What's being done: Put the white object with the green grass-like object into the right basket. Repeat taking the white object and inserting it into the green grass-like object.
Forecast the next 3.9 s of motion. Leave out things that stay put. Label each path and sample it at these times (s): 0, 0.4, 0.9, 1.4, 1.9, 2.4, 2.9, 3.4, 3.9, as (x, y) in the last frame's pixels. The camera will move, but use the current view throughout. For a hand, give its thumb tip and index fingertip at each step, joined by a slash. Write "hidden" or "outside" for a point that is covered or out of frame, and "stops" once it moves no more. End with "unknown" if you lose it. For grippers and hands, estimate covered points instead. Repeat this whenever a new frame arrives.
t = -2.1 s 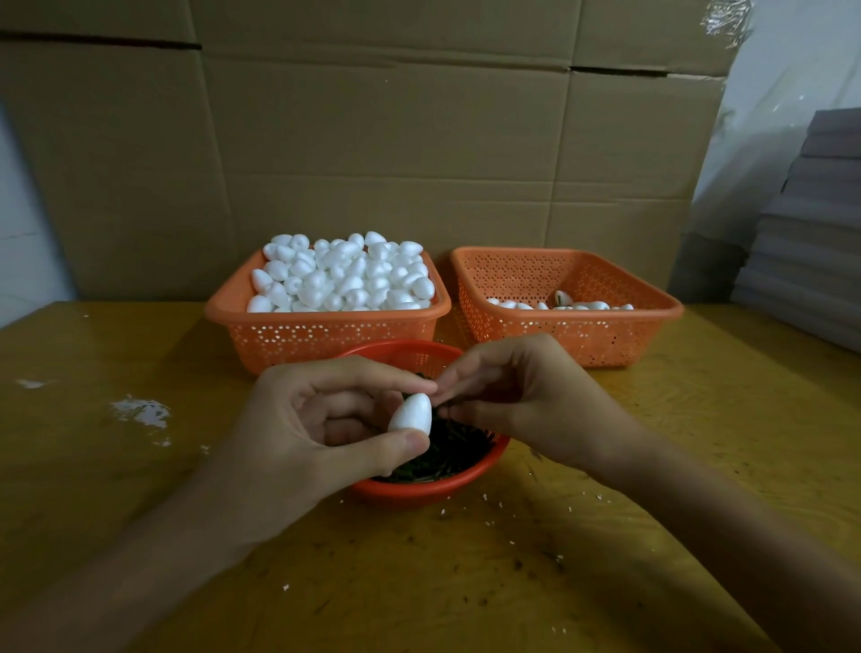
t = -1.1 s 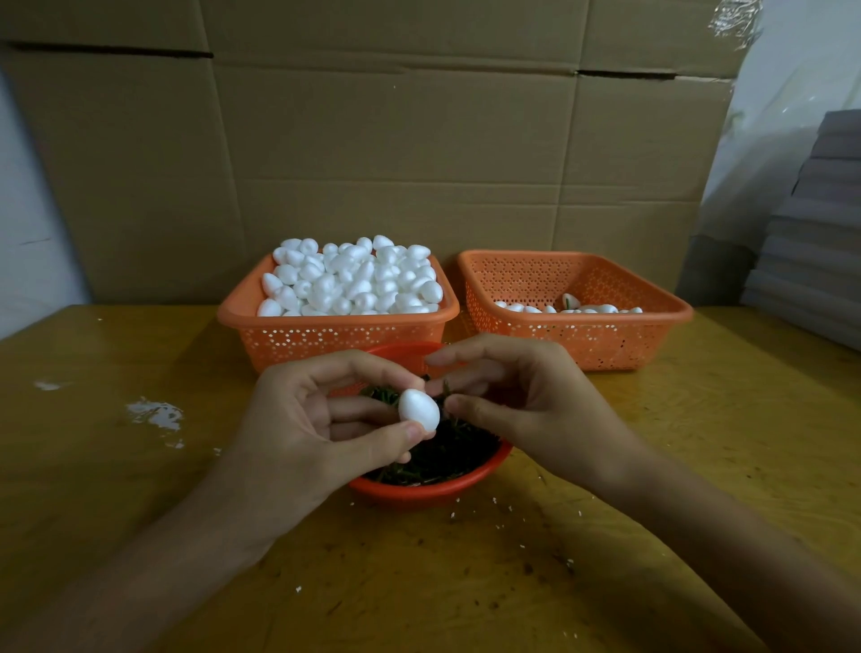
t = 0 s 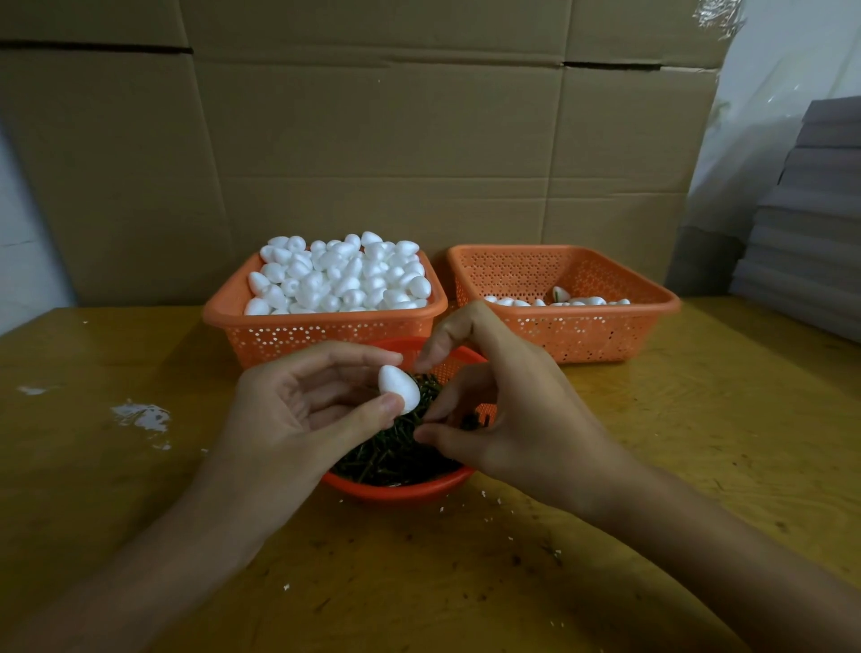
white foam egg: (398, 389) (401, 396) (395, 393) (392, 390) (395, 390) (397, 389) (409, 407) (418, 414) (404, 398)
left hand: (399, 407)/(402, 358) (404, 415)/(404, 369) (399, 411)/(400, 368) (395, 419)/(391, 354) (392, 415)/(397, 366) (398, 414)/(400, 359) (404, 431)/(404, 339) (416, 437)/(410, 350) (407, 430)/(399, 355)
right hand: (421, 432)/(435, 358) (416, 419)/(441, 350) (419, 415)/(451, 346) (413, 404)/(428, 368) (415, 408)/(420, 394) (415, 412)/(419, 402) (416, 408)/(418, 396) (412, 424)/(418, 402) (397, 433)/(409, 393)

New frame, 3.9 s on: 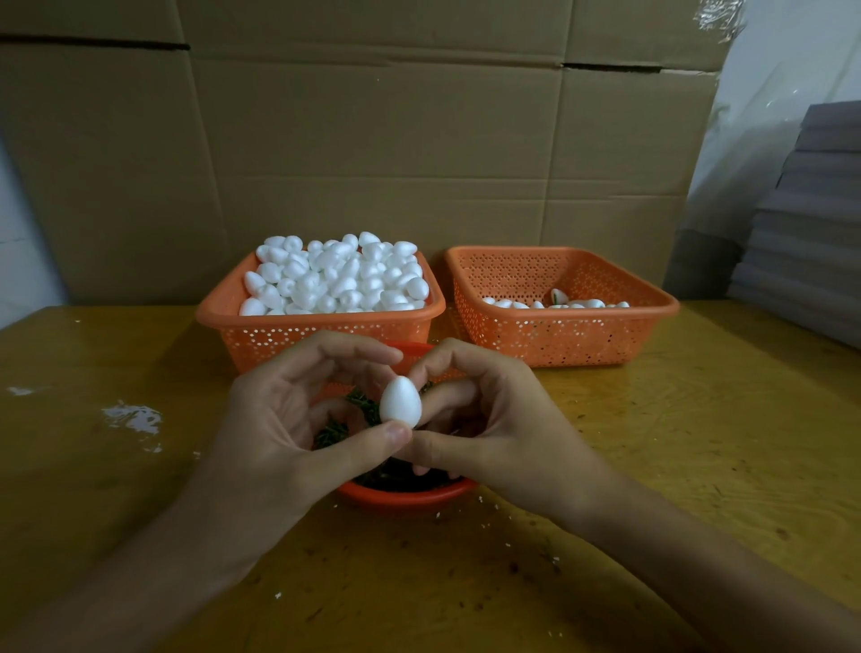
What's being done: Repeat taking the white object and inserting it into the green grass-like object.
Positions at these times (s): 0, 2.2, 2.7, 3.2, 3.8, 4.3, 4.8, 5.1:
white foam egg: (400, 403) (569, 296) stops
white foam egg: hidden hidden hidden hidden (348, 287) (361, 391) (374, 402) (355, 385)
right hand: (393, 438)/(405, 396) (406, 428)/(398, 430) (395, 443)/(402, 460) (392, 449)/(407, 461) (393, 451)/(407, 460) (420, 444)/(420, 428) (446, 400)/(434, 389) (437, 422)/(428, 418)

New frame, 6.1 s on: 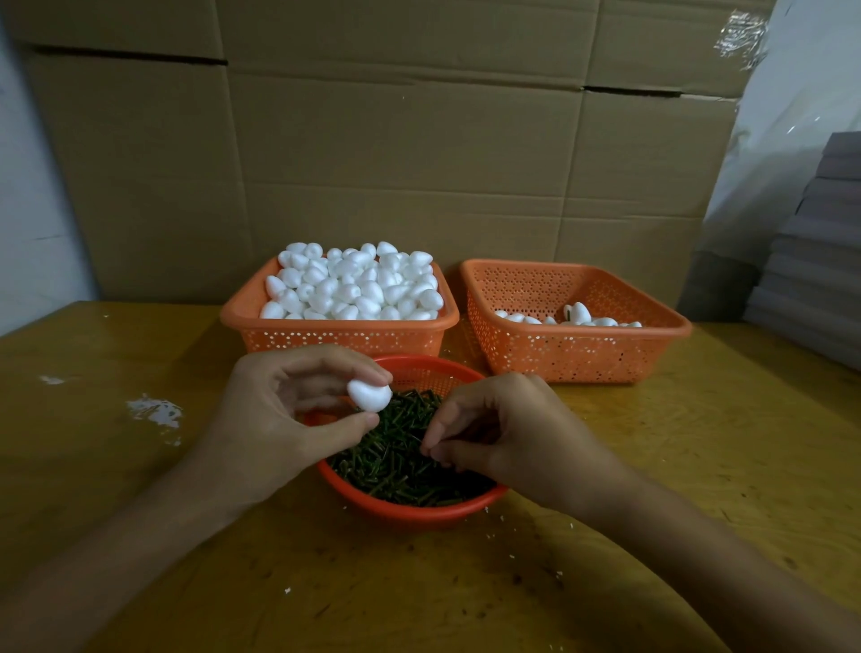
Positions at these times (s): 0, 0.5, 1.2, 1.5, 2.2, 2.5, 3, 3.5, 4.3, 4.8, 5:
white foam egg: (370, 394) (367, 392) (379, 407) (383, 410) (383, 410) (382, 401) (369, 384) (365, 385) (372, 387) (367, 379) (364, 383)
left hand: (381, 423)/(380, 383) (373, 420)/(390, 377) (384, 436)/(386, 396) (385, 436)/(388, 394) (390, 436)/(402, 382) (392, 419)/(405, 381) (367, 398)/(386, 364) (374, 412)/(386, 367) (374, 406)/(387, 368) (371, 388)/(384, 363) (367, 397)/(375, 378)
right hand: (439, 451)/(430, 445) (441, 454)/(432, 448) (440, 454)/(429, 449) (437, 453)/(427, 449) (440, 472)/(416, 452) (437, 464)/(416, 451) (451, 434)/(436, 421) (443, 424)/(430, 396) (463, 444)/(459, 427) (460, 459)/(463, 442) (461, 461)/(461, 445)

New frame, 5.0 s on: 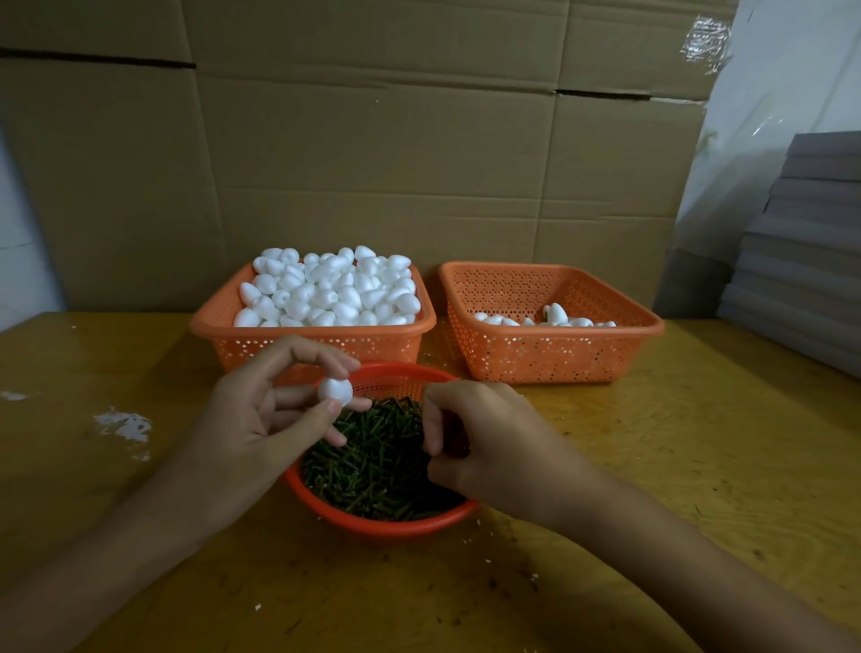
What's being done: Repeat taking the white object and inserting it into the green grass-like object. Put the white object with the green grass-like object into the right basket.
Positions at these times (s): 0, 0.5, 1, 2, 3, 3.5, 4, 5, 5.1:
white foam egg: (335, 392) (348, 401) (369, 417) (361, 407) (379, 428) (363, 401) (366, 406) (385, 433) (384, 432)
round red colander of green stems: (387, 450) (402, 455) (421, 457) stops
left hand: (338, 406)/(346, 386) (357, 412)/(359, 390) (373, 431)/(380, 395) (360, 423)/(372, 385) (378, 442)/(390, 401) (358, 414)/(368, 381) (362, 418)/(375, 381) (390, 451)/(391, 412) (389, 449)/(390, 410)
right hand: (437, 467)/(435, 451) (462, 467)/(415, 457) (468, 433)/(417, 425) (414, 418)/(398, 403) (411, 438)/(423, 418) (399, 434)/(404, 394) (400, 422)/(406, 431) (391, 446)/(396, 442) (391, 447)/(395, 442)

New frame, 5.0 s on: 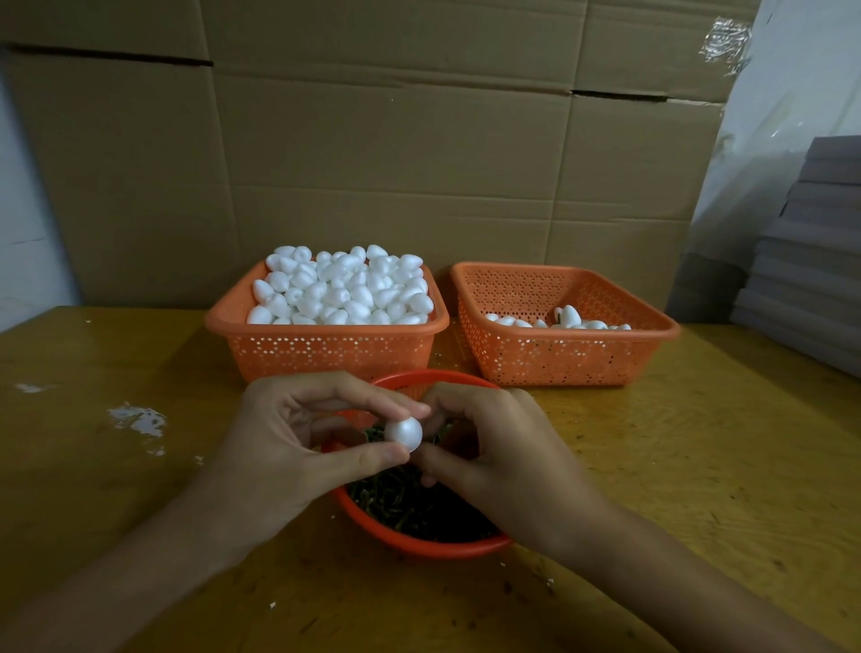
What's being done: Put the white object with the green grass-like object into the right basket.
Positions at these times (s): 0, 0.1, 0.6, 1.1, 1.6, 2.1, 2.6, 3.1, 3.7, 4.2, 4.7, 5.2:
white foam egg: (404, 432) (402, 432) (399, 420) (636, 284) (597, 324) stops
white foam egg: hidden hidden hidden hidden hidden hidden hidden (317, 261) (370, 374) (388, 405) (395, 424) (394, 433)
left hand: (408, 450)/(410, 412) (408, 449)/(408, 409) (409, 441)/(399, 388) (393, 421)/(406, 380) (391, 423)/(406, 405) (305, 319)/(315, 295) (349, 324)/(347, 318) (340, 274)/(358, 267) (383, 419)/(386, 351) (402, 447)/(402, 384) (398, 466)/(407, 418) (402, 475)/(412, 430)
right hand: (407, 446)/(412, 442) (407, 447)/(411, 441) (408, 448)/(408, 439) (634, 307)/(620, 322) (615, 290)/(617, 307) (429, 474)/(411, 445) (433, 478)/(416, 454) (431, 477)/(417, 453) (433, 478)/(416, 453) (433, 480)/(416, 453) (436, 476)/(420, 460) (428, 460)/(420, 456)

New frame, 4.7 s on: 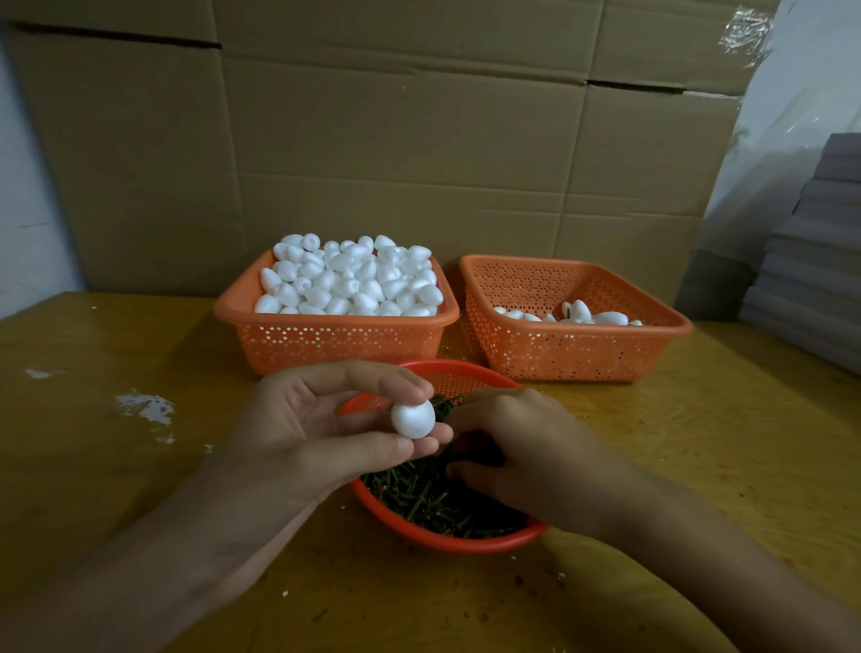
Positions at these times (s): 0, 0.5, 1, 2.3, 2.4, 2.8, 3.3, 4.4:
small green plastic stem: hidden hidden hidden (449, 430) (450, 427) (446, 418) (452, 415) (445, 406)
left hand: (416, 459)/(425, 412) (420, 469)/(429, 423) (428, 479)/(438, 423) (433, 448)/(429, 390) (431, 448)/(429, 390) (422, 456)/(423, 402) (432, 467)/(435, 387) (433, 447)/(424, 384)
right hand: (447, 470)/(430, 453) (440, 453)/(431, 449) (441, 441)/(424, 441) (444, 446)/(443, 429) (446, 442)/(444, 429) (440, 429)/(442, 414) (443, 430)/(448, 414) (457, 418)/(456, 407)

